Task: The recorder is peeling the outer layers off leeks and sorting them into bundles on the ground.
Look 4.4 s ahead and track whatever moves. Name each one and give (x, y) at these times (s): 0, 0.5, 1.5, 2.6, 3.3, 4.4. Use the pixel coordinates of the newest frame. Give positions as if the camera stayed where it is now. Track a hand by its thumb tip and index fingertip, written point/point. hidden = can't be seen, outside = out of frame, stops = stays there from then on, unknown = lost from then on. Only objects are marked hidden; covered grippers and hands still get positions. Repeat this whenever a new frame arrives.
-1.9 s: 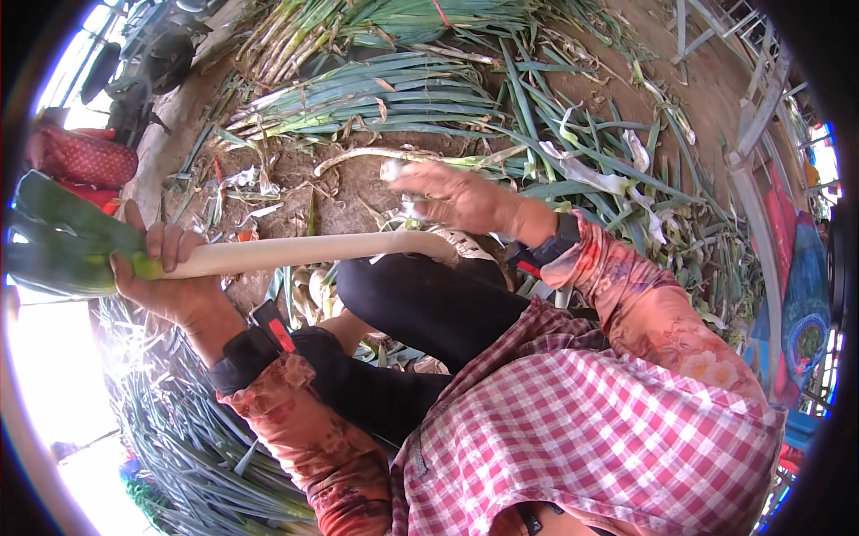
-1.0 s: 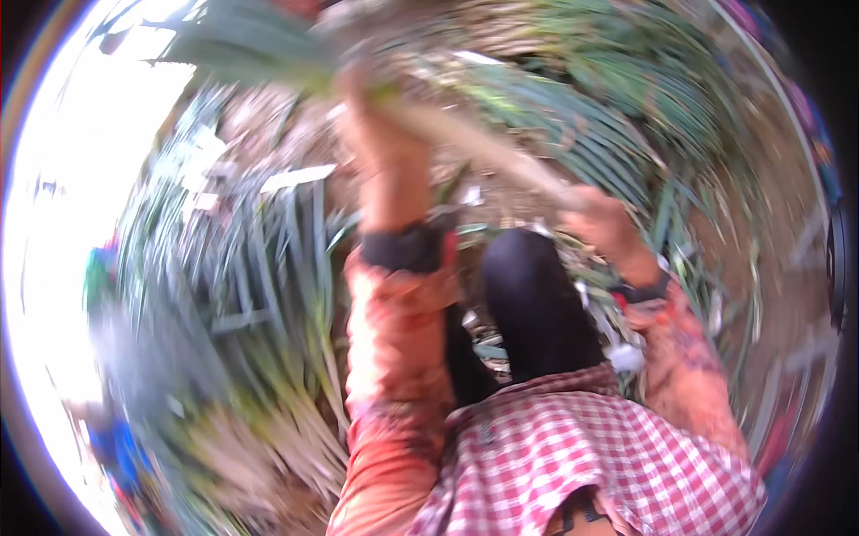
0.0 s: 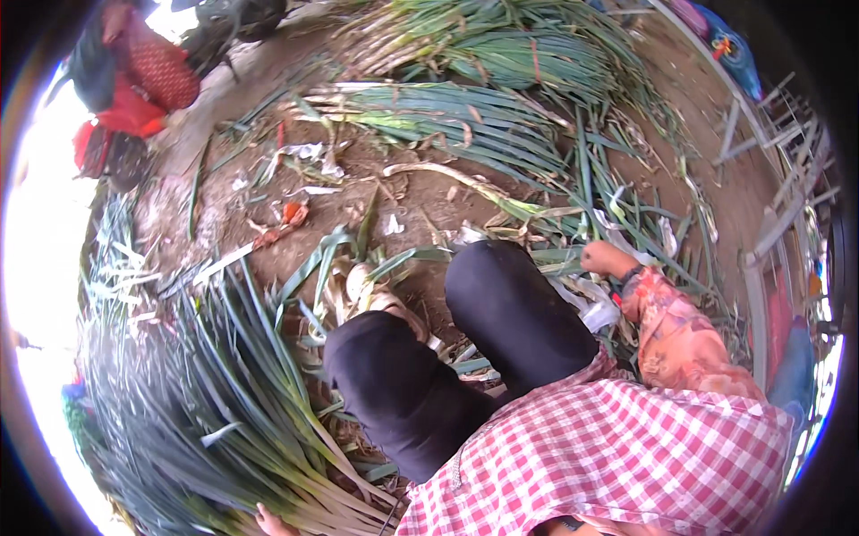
leek with curved white stalk: (499, 200) (499, 204) (509, 46) (332, 151) (410, 124) (451, 93)
left hand: (230, 498)/(225, 497) (224, 472)/(216, 463) (348, 213)/(346, 197) (301, 130)/(297, 129) (392, 111)/(392, 115) (455, 147)/(461, 142)
right hand: (583, 267)/(588, 267) (502, 225)/(510, 215) (490, 55)/(480, 54) (599, 261)/(603, 257) (537, 254)/(536, 228) (533, 217)/(530, 207)

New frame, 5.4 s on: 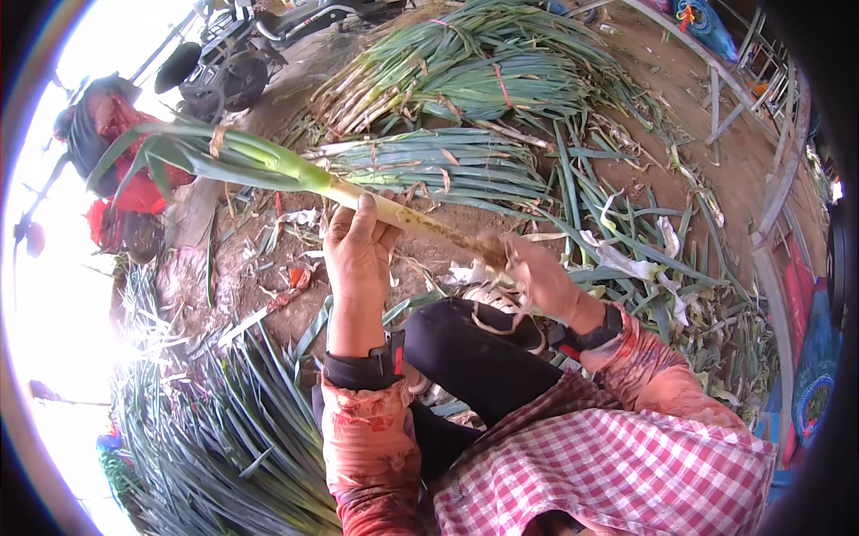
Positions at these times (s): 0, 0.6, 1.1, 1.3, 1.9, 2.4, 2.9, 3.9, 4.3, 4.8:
leek with curved white stalk: (342, 194) (336, 198) (305, 222) (270, 256) (267, 261) (266, 269) (287, 248) (265, 209) (363, 185) (385, 198)
left hand: (366, 200)/(378, 193) (357, 199)/(364, 196) (309, 198)/(327, 212) (246, 219)/(267, 237) (232, 243)/(252, 261) (221, 248)/(232, 253) (237, 237)/(258, 241) (306, 193)/(315, 215) (442, 213)/(439, 232) (449, 232)/(448, 238)
right hand: (509, 270)/(497, 236) (423, 237)/(431, 229) (456, 190)/(448, 205) (526, 186)/(522, 201) (445, 256)/(449, 233) (529, 250)/(532, 244) (459, 233)/(457, 226) (610, 295)/(616, 281) (376, 172)/(378, 159) (445, 122)/(455, 147)

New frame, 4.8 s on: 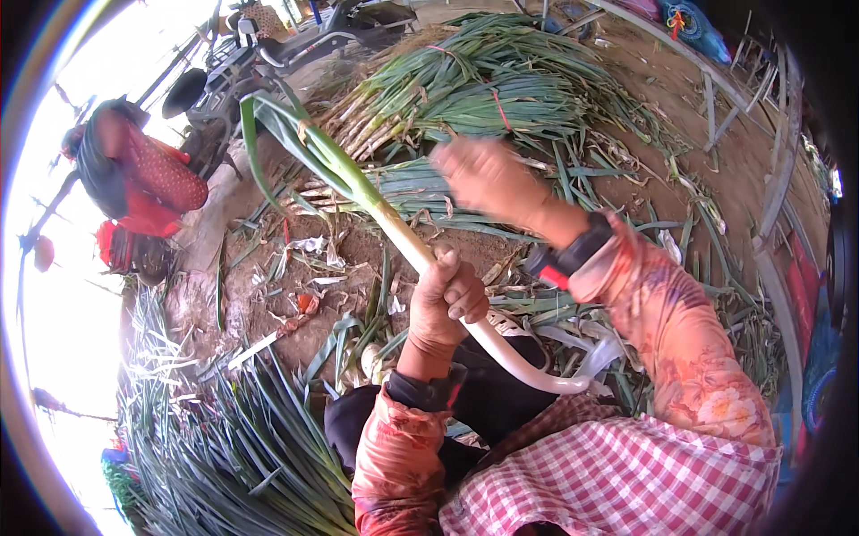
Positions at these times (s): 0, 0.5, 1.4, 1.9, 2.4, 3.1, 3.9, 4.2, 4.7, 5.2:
leek with curved white stalk: (392, 224) (391, 210) (369, 212) (430, 147) (397, 184) (326, 236) (336, 236) (314, 241) (284, 273) (264, 302)
left hand: (453, 256)/(453, 262) (421, 241)/(451, 267) (376, 229)/(374, 205) (388, 254)/(389, 260) (343, 229)/(356, 221) (323, 237)/(326, 226) (325, 239)/(324, 214) (308, 246)/(321, 220) (238, 273)/(251, 256) (207, 300)/(223, 288)
right hand: (447, 150)/(459, 173) (482, 316)/(471, 314) (475, 323)/(481, 306) (509, 253)/(499, 260) (505, 291)/(506, 290) (416, 251)/(423, 247) (409, 250)/(416, 251) (433, 259)/(438, 258) (553, 240)/(555, 235) (603, 212)/(606, 209)

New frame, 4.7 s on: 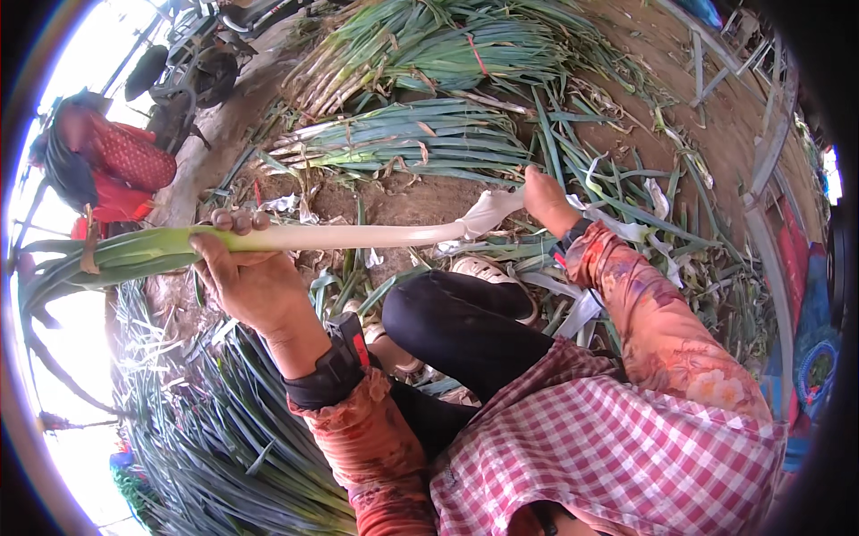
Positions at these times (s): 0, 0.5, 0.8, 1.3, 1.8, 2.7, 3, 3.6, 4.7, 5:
leek with curved white stalk: (242, 240) (226, 274) (224, 286) (227, 249) (278, 221) (291, 194) (183, 219) outside hidden hidden
bunch of unpeeled leeks: (400, 139) (400, 139) (400, 139) (400, 139) (400, 139) (400, 139) (400, 139) (400, 139) (400, 139) (381, 124)
left hand: (194, 247)/(207, 226) (168, 282)/(183, 266) (168, 289)/(180, 274) (190, 255)/(203, 218) (266, 214)/(276, 191) (291, 177)/(293, 162) (191, 210)/(175, 203) (216, 531)/(207, 526) (398, 316)/(391, 307) (409, 305)/(403, 299)
right hand: (531, 185)/(533, 180) (583, 156)/(586, 154) (610, 156)/(611, 154) (513, 153)/(511, 144) (328, 259)/(293, 195) (246, 115)/(253, 88) (534, 65)/(535, 64) (572, 205)/(577, 208) (533, 206)/(537, 193) (470, 139)/(479, 102)

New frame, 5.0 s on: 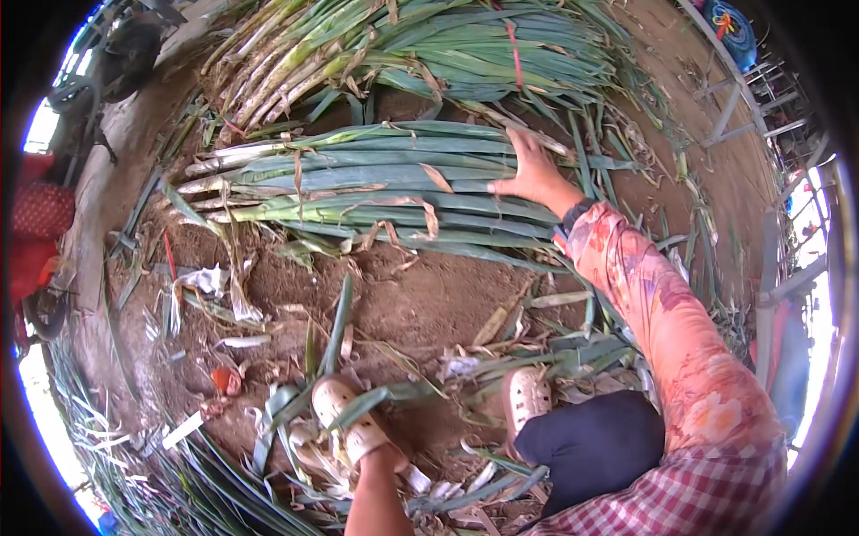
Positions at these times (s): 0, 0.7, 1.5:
bunch of unpeeled leeks: (376, 188) (374, 188) (326, 226)
left hand: (397, 409)/(385, 395) (374, 462)/(368, 450) (350, 360)/(353, 352)
right hand: (496, 191)/(514, 132) (471, 293)/(481, 226) (467, 322)/(480, 302)

